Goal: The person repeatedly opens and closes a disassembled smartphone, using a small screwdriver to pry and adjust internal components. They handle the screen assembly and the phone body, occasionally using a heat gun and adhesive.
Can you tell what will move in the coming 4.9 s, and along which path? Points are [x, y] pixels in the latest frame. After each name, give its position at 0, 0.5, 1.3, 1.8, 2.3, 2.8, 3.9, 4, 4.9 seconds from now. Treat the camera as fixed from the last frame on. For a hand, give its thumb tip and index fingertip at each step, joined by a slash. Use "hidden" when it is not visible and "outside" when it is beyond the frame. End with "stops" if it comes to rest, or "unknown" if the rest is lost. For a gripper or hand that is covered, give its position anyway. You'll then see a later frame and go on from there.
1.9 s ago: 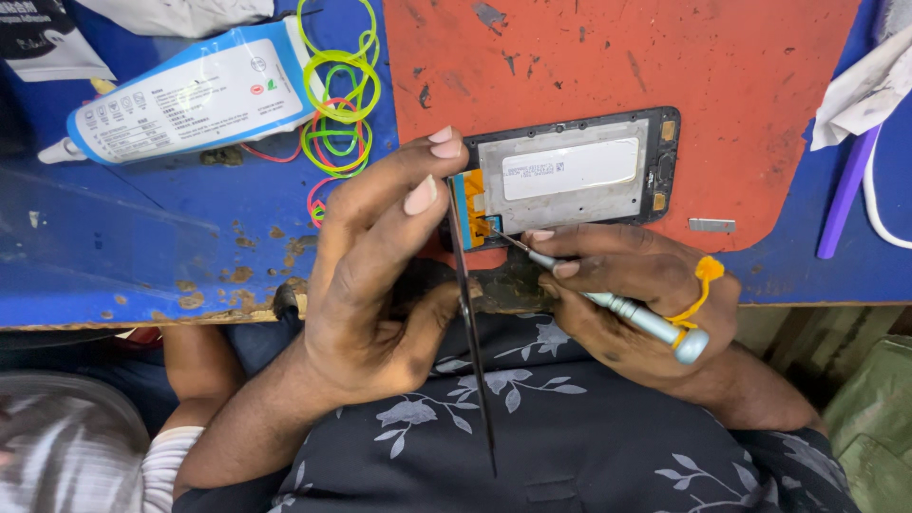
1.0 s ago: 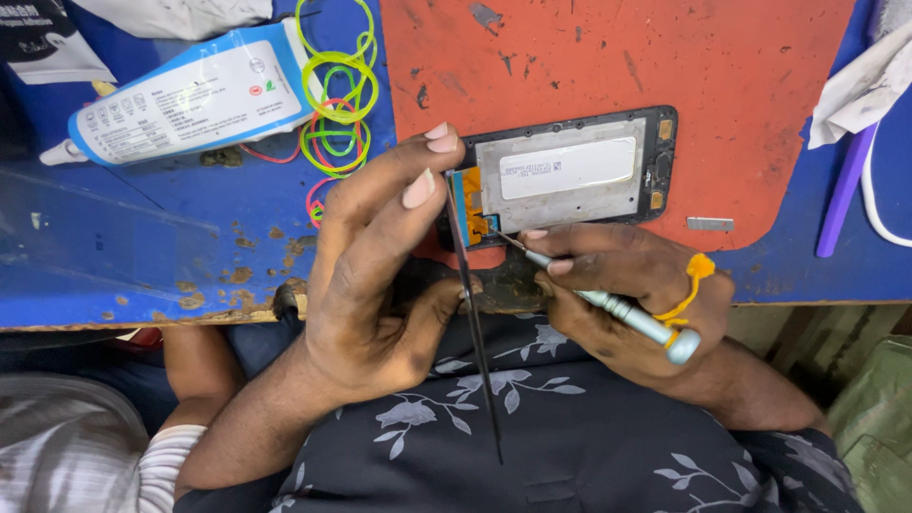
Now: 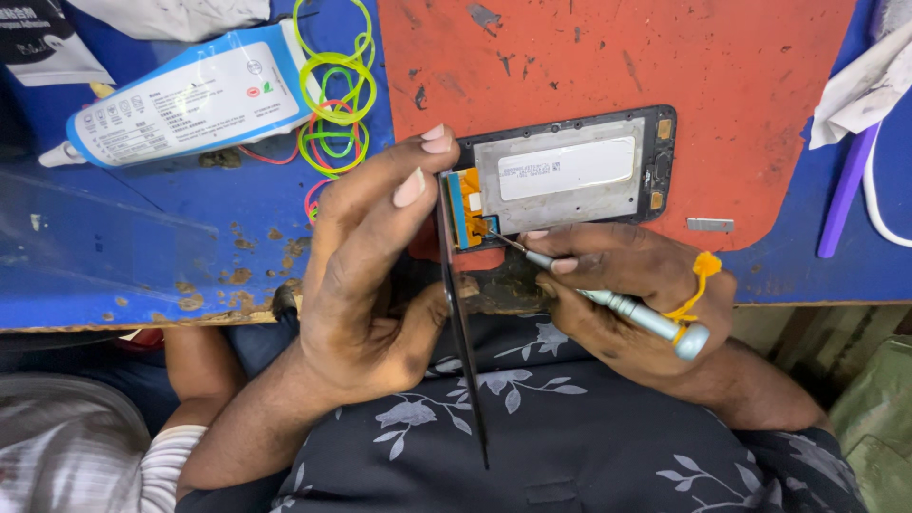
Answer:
light blue precision screwdriver: [610, 299] [606, 300] [601, 300] [599, 300] [605, 294] [608, 287] [609, 286] [609, 285] [895, 280]
phone screen with purple printed film: [459, 316] [470, 316] [481, 314] [490, 311] [494, 313] [495, 313] [502, 304] [503, 303] [602, 202]
disassembled smartphone body: [556, 174] [556, 174] [556, 174] [556, 174] [556, 174] [556, 174] [556, 174] [556, 174] [572, 195]
left hand: [436, 268]/[424, 183] [442, 267]/[430, 186] [462, 264]/[440, 187] [471, 265]/[445, 190] [472, 269]/[449, 189] [474, 270]/[449, 191] [481, 273]/[453, 189] [484, 274]/[454, 190] [497, 266]/[636, 157]
right hand: [544, 298]/[551, 262] [542, 297]/[552, 261] [548, 300]/[546, 264] [546, 296]/[552, 262] [547, 290]/[557, 259] [550, 282]/[565, 255] [545, 284]/[558, 259] [552, 279]/[568, 259] [840, 258]/[901, 247]

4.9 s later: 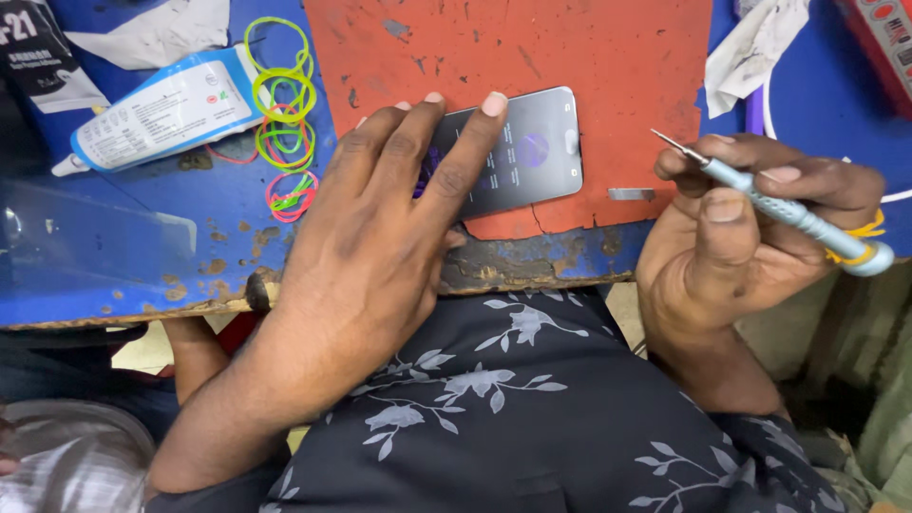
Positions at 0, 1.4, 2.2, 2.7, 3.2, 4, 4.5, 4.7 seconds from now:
light blue precision screwdriver: [781, 208] [625, 267] [615, 180] [618, 181] stops
disassembled smartphone body: [484, 162] [369, 133] [380, 147] [377, 148] [380, 156] stops
left hand: [426, 228]/[492, 102] [336, 269]/[414, 129] [314, 276]/[442, 142] [317, 285]/[439, 141] [325, 301]/[448, 150] [335, 303]/[445, 146] [336, 302]/[448, 150] [335, 302]/[447, 154]
right hand: [728, 194]/[783, 179] [553, 255]/[537, 203] [595, 193]/[592, 182] [595, 197]/[589, 185] [594, 195]/[592, 179] [587, 198]/[587, 187] stops

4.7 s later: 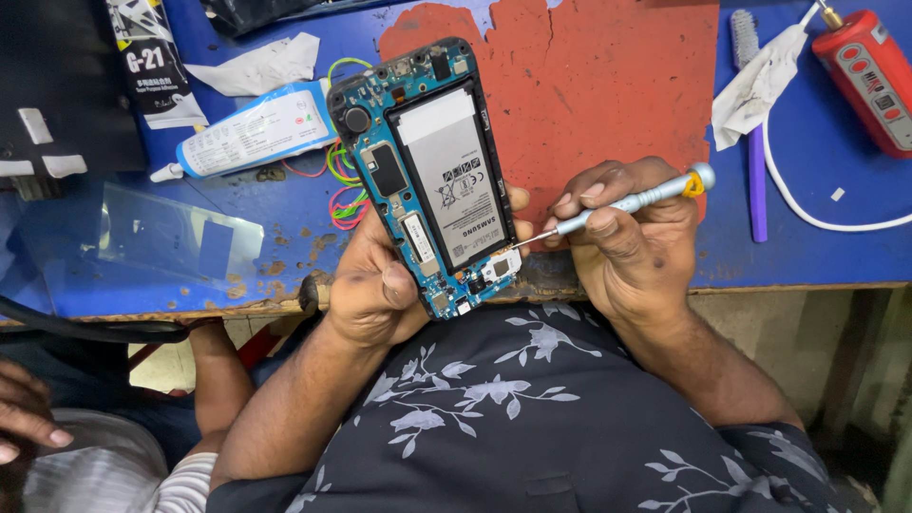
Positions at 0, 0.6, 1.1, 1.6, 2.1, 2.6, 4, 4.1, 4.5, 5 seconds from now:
light blue precision screwdriver: [627, 205] [626, 205] [625, 205] [628, 202] [790, 198] [758, 198] [567, 325] [557, 330] [563, 345] [544, 364]
phone screen with purple printed film: hidden hidden hidden hidden [473, 148] [457, 140] [480, 265] [480, 263] [452, 262] [474, 206]
left hand: [396, 280]/[483, 176] [392, 281]/[481, 172] [396, 283]/[484, 174] [400, 282]/[483, 171] [471, 231]/[354, 120] [446, 208]/[346, 143] [482, 308]/[387, 220] [484, 308]/[394, 224] [464, 302]/[349, 229] [471, 264]/[375, 173]
right hand: [600, 216]/[596, 208] [598, 217]/[595, 209] [598, 217]/[595, 208] [601, 213]/[597, 206] [788, 194]/[748, 203] [757, 196]/[733, 209] [525, 301]/[562, 304] [515, 305]/[550, 307] [512, 310]/[553, 316] [496, 325]/[566, 331]

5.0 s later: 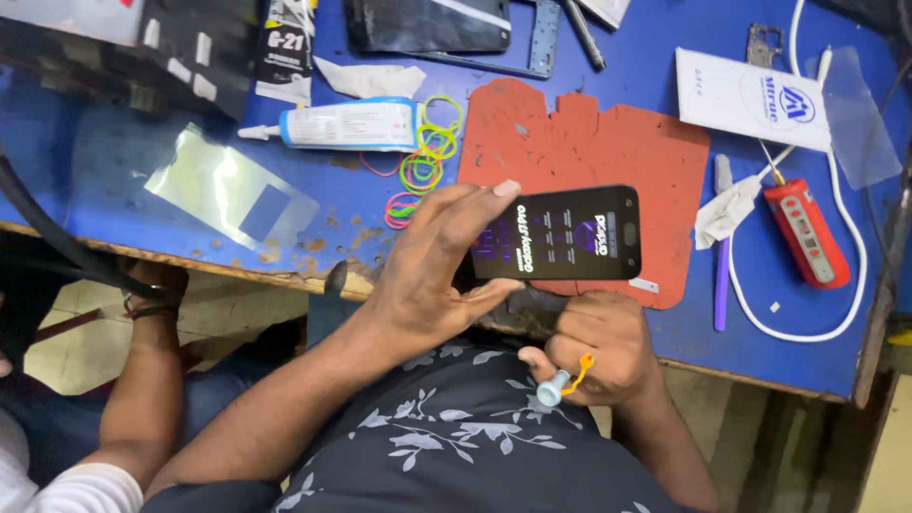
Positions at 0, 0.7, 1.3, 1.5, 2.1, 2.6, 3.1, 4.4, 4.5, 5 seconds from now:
light blue precision screwdriver: [556, 385] [545, 382] [640, 315] [597, 312] [585, 298] [713, 282] [666, 281] [571, 295] stops
phone screen with purple printed film: [549, 235] [564, 217] hidden hidden hidden [608, 201] [598, 216] [573, 214] stops
disassembled smartphone body: hidden hidden [559, 180] [561, 187] [560, 209] hidden hidden [612, 216] stops
left hand: [515, 287]/[505, 188] [507, 272]/[554, 157] [501, 231]/[527, 170] [517, 255]/[524, 181] [539, 307]/[516, 220] [538, 266]/[561, 172] [519, 261]/[585, 176] [517, 268]/[503, 159] [517, 269]/[506, 164] [517, 272]/[506, 166]
right hand: [518, 346]/[577, 359] [510, 356]/[568, 360] [588, 267]/[593, 253] [559, 266]/[570, 249] [551, 268]/[560, 264] [654, 249]/[648, 234] [654, 281]/[611, 232] [555, 320]/[524, 289] [543, 323]/[526, 330] [546, 324]/[539, 357]

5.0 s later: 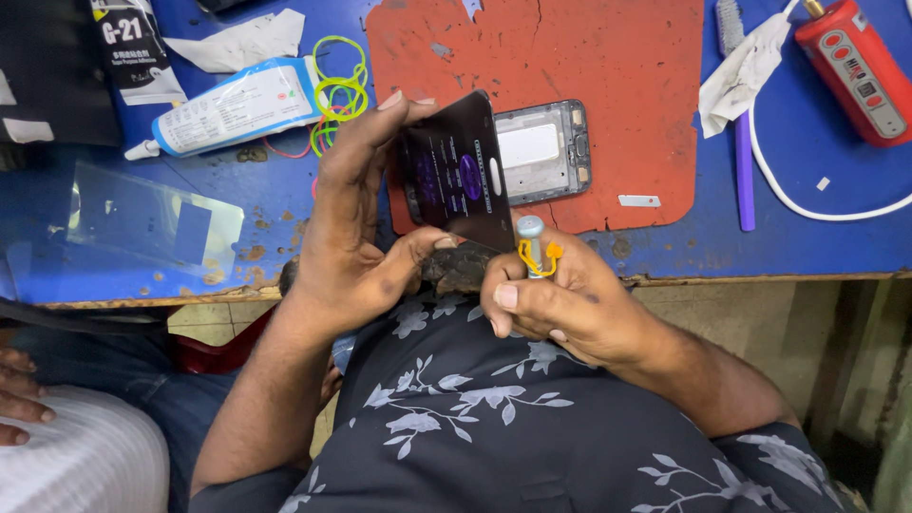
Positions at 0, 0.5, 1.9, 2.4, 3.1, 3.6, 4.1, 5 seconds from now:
light blue precision screwdriver: [532, 252] [545, 235] [721, 235] [658, 271] [683, 246] [658, 258] [681, 267] [598, 305]
phone screen with purple printed film: [457, 174] [462, 172] [440, 47] hidden hidden outside outside hidden
left hand: [455, 239]/[386, 120] [456, 237]/[391, 119] [443, 139]/[376, 26] unknown
right hand: [505, 291]/[508, 326] [525, 265]/[497, 237] [654, 232]/[642, 207] [591, 252]/[591, 240] [653, 237]/[611, 246] [610, 237]/[590, 238] [645, 245]/[601, 246] [537, 261]/[527, 243]

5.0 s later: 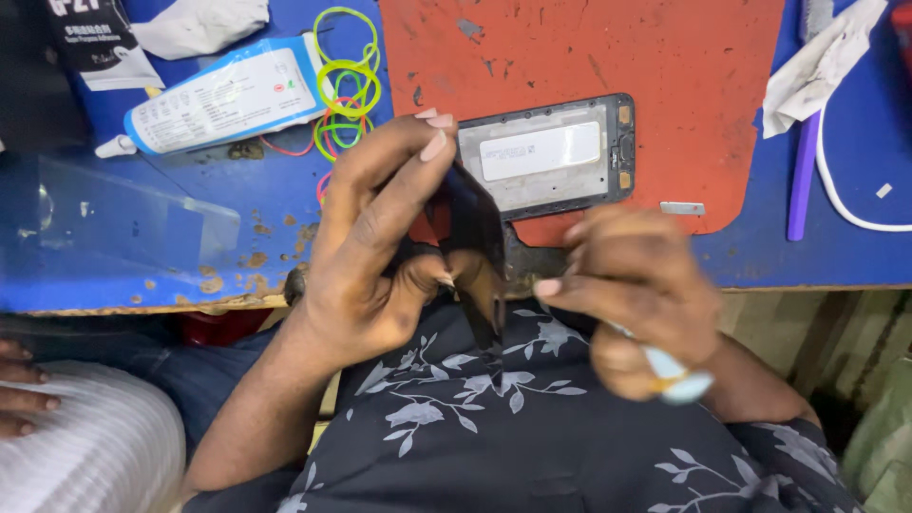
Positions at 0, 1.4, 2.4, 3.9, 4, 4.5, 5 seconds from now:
light blue precision screwdriver: [648, 356] [573, 281] stops
plain black phone screen: [470, 256] [479, 241] [484, 244] [483, 242] [481, 243] [488, 235] [493, 237]
left hand: [468, 269]/[445, 148] [483, 260]/[453, 134] stops
right hand: [577, 293]/[567, 270] [532, 269]/[543, 243] [528, 272]/[540, 243] [526, 268]/[538, 249] [526, 270]/[542, 254] [527, 256]/[550, 250] [529, 260]/[561, 261]

